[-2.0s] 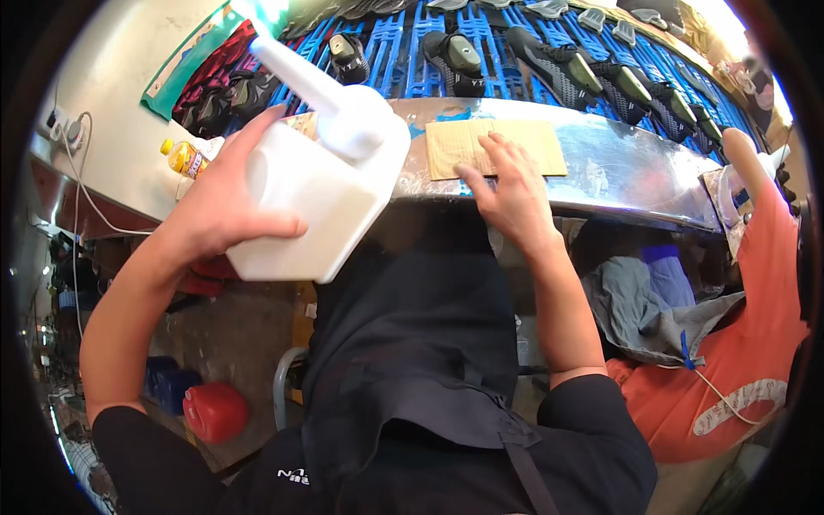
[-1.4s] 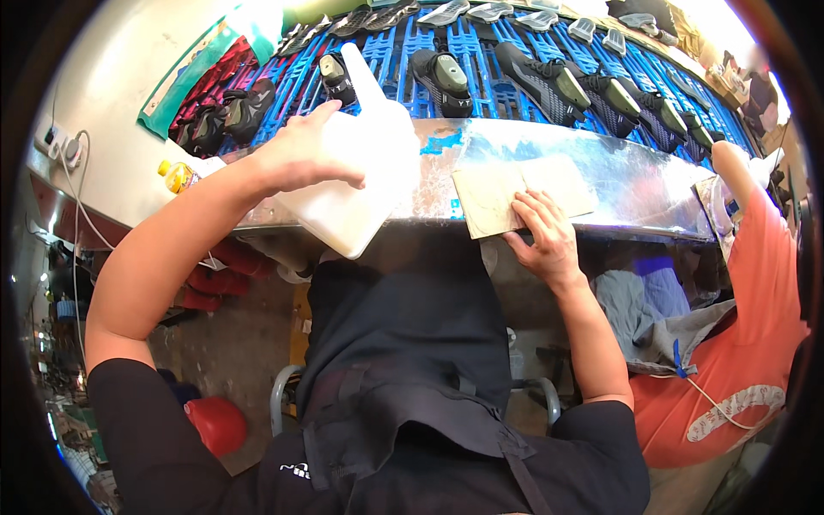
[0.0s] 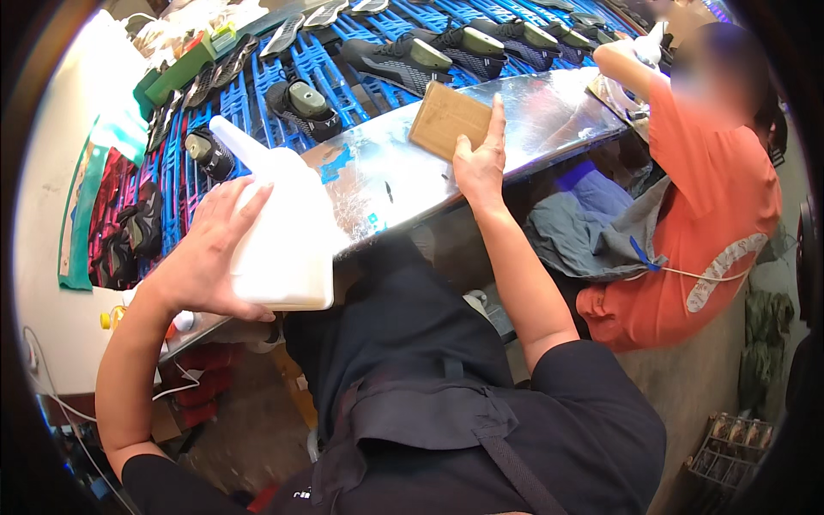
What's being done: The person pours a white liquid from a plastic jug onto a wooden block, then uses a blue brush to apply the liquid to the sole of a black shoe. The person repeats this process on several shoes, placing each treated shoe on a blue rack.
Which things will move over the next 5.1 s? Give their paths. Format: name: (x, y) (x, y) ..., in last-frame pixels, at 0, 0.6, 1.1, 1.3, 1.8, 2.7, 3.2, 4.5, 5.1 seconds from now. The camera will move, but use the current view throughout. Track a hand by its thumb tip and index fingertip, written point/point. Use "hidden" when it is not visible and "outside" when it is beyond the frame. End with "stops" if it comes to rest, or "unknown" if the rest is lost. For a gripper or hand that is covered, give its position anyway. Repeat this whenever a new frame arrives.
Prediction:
white plastic glue jug: (283, 242) (365, 212) (366, 195) (371, 181) (401, 136) (439, 131) (438, 130) (428, 125) (428, 125)
translucent cap with long spout: (261, 162) (264, 154) (258, 128) (261, 134) (337, 166) (375, 153) (379, 164) (392, 139) (400, 137)
left hand: (261, 315)/(266, 187) (394, 207)/(320, 133) (329, 225)/(399, 120) (347, 208)/(401, 107) (422, 140)/(400, 56) (478, 133)/(445, 77) (482, 126)/(448, 79) (325, 214)/(314, 200) (320, 203)/(313, 199)
right hand: (465, 137)/(502, 99) (471, 133)/(485, 101) (465, 132)/(480, 101) (468, 134)/(475, 115) (481, 130)/(481, 123) (495, 130)/(491, 127) (496, 129)/(492, 124) (381, 118)/(389, 114) (395, 115)/(396, 113)

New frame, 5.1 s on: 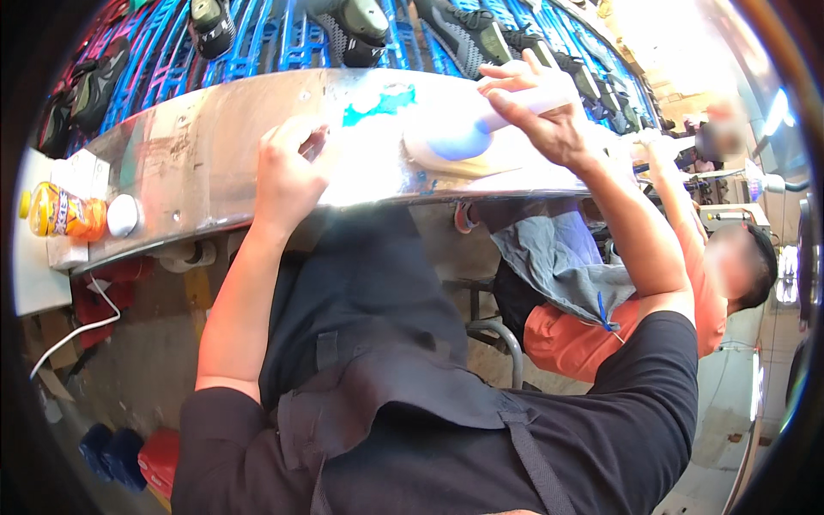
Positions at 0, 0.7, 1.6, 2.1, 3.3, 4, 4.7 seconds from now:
translucent cap with long spout: (479, 121) (477, 106) (505, 71) (656, 149) (430, 266) hidden hidden
blue-handled brush: hidden hidden hidden (450, 103) (454, 99) (495, 127) (474, 99)
left hand: (339, 139)/(329, 128) (331, 140)/(326, 126) (404, 146)/(388, 107) (463, 74)/(446, 53) (457, 85)/(462, 70) (490, 84)/(468, 73) outside
right hand: (494, 100)/(487, 93) (518, 72)/(498, 66) (546, 32)/(528, 51) (707, 143)/(687, 109) (438, 269)/(439, 271) (467, 121)/(494, 98) (481, 93)/(484, 100)

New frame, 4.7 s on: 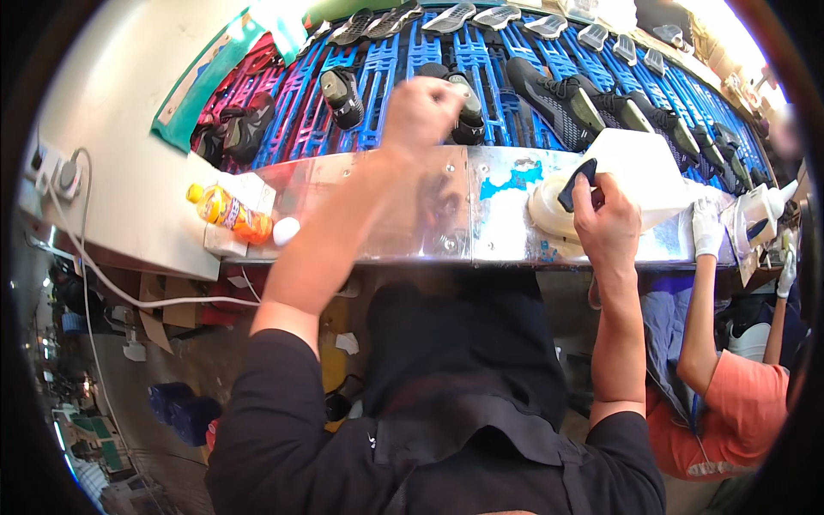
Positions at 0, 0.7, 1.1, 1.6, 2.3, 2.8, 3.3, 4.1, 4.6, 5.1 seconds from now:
blue-handled brush: (577, 185) (579, 198) (601, 196) (594, 197) (594, 199) (593, 208) stops
black knit shoe on a last: (341, 98) (316, 118) (346, 75) (398, 235) (442, 270) (452, 271) (431, 243) (429, 250) (421, 249) (418, 250)
left hand: (463, 92)/(454, 98) (347, 103)/(321, 93) (370, 90)/(342, 53) (443, 254)/(415, 200) (449, 272)/(442, 245) (447, 289)/(453, 270) (446, 254)/(424, 214) (451, 265)/(417, 231) (431, 255)/(422, 219) (454, 275)/(413, 221)
right hand: (581, 180)/(586, 186) (582, 198)/(589, 188) (603, 194)/(607, 194) (601, 192)/(601, 194) (602, 192)/(601, 204) (593, 211)/(597, 207) (585, 206)/(588, 196) (589, 212)/(587, 198) (593, 209)/(593, 192) (594, 203)/(597, 191)

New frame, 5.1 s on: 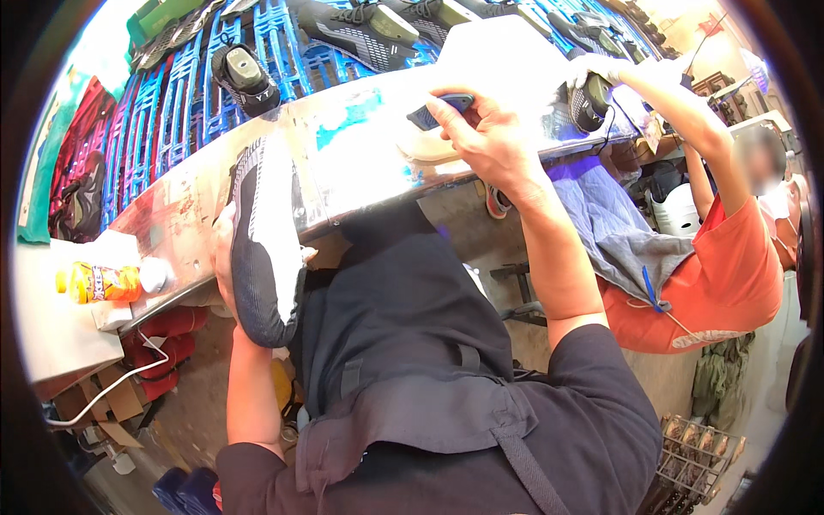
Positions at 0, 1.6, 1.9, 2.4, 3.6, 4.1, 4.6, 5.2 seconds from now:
blue-handled brush: (438, 112) (459, 100) (459, 96) (461, 98) (355, 167) (368, 141) (363, 129) (367, 164)
black knit shoe on a last: (265, 238) (277, 234) (278, 235) (281, 235) (309, 236) (306, 240) (302, 246) (301, 246)
left hand: (310, 248)/(239, 210) (312, 251)/(256, 213) (312, 250)/(260, 212) (318, 252)/(263, 209) (340, 250)/(294, 227) (335, 261)/(290, 238) (329, 280)/(290, 265) (319, 276)/(293, 264)
right hand: (434, 105)/(436, 92) (451, 93)/(449, 87) (454, 89)/(448, 82) (456, 98)/(448, 90) (370, 183)/(360, 157) (387, 145)/(374, 125) (375, 120)/(367, 106) (377, 161)/(367, 144)

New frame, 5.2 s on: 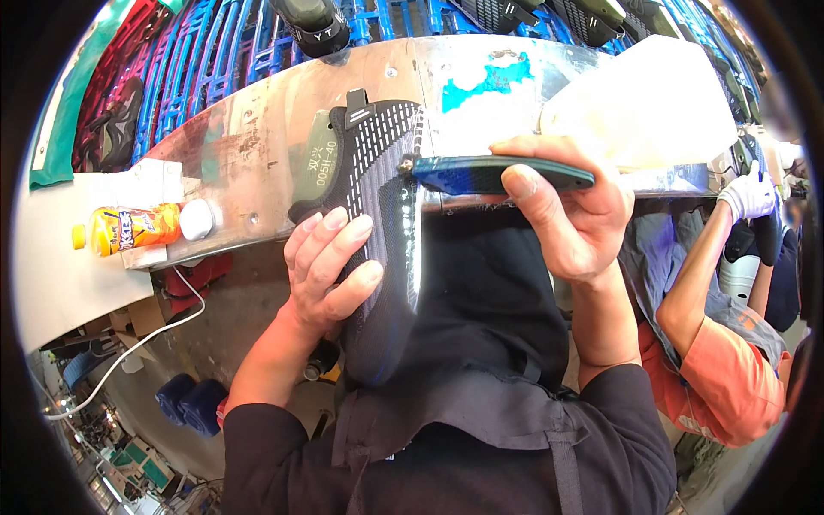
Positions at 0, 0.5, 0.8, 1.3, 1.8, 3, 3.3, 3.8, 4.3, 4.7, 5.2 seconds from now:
blue-handled brush: (496, 175) (509, 260) (538, 289) (501, 348) (543, 261) (650, 392) (697, 366) (699, 69) (557, 34) (651, 140) (641, 152)
black knit shoe on a last: (377, 234) (386, 239) (400, 247) (404, 254) (408, 254) (472, 217) (482, 161) (404, 2) outside (329, 45) (374, 153)
left hand: (391, 267)/(367, 267) (380, 255)/(383, 259) (414, 252)/(377, 240) (428, 245)/(365, 226) (425, 254)/(390, 240) (449, 218)/(415, 138) (457, 188)/(408, 81) (449, 106)/(386, 3) (428, 100)/(401, 12) (369, 126)/(330, 17) (358, 155)/(364, 95)
right hand: (512, 176)/(501, 145) (534, 256)/(516, 226) (586, 261)/(550, 241) (516, 386)/(520, 327) (579, 258)/(569, 220) (663, 407)/(688, 365) (714, 403)/(739, 331) (705, 161)/(735, 65) (549, 113)/(568, 32) (673, 172)/(664, 132) (640, 156)/(630, 135)

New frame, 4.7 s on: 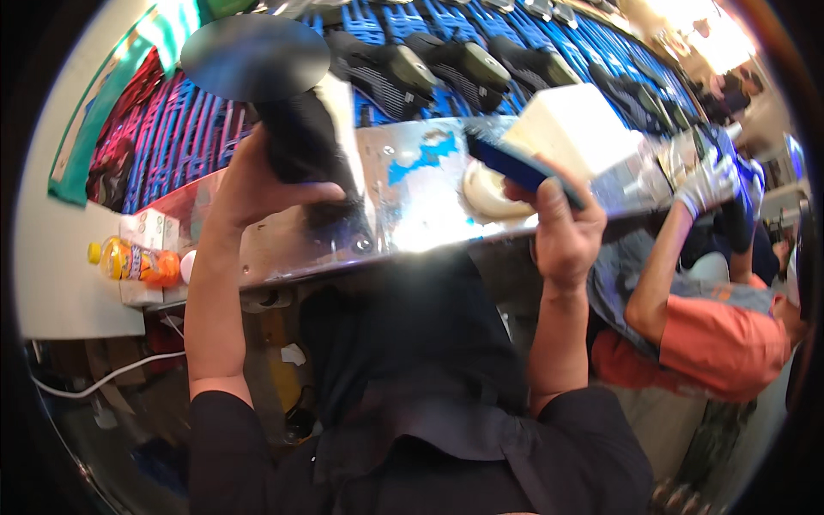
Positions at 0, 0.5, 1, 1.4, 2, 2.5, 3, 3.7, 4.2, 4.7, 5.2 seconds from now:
blue-handled brush: (521, 167) (528, 181) (529, 183) (537, 189) (421, 284) (476, 183) (488, 152) (466, 237) (463, 291) (474, 301) (507, 272)
black knit shoe on a last: (306, 135) (335, 208) (370, 245) (367, 258) (355, 268) (371, 271) (379, 270) (365, 270) (358, 269) (351, 268) (343, 241)
left hand: (331, 192)/(307, 115) (324, 205)/(328, 171) (351, 234)/(365, 212) (363, 237)/(373, 225) (331, 247)/(355, 233) (357, 295)/(367, 226) (370, 319)/(370, 233) (361, 273)/(359, 229) (349, 249)/(352, 238) (318, 218)/(341, 209) (276, 182)/(333, 178)
right hand: (542, 183)/(533, 158) (525, 184)/(518, 172) (522, 188)/(516, 176) (555, 177)/(546, 174) (428, 321)/(430, 277) (501, 197)/(489, 161) (513, 151)/(495, 124) (471, 245)/(472, 218) (465, 299)/(464, 273) (490, 304)/(479, 273) (523, 289)/(510, 257)

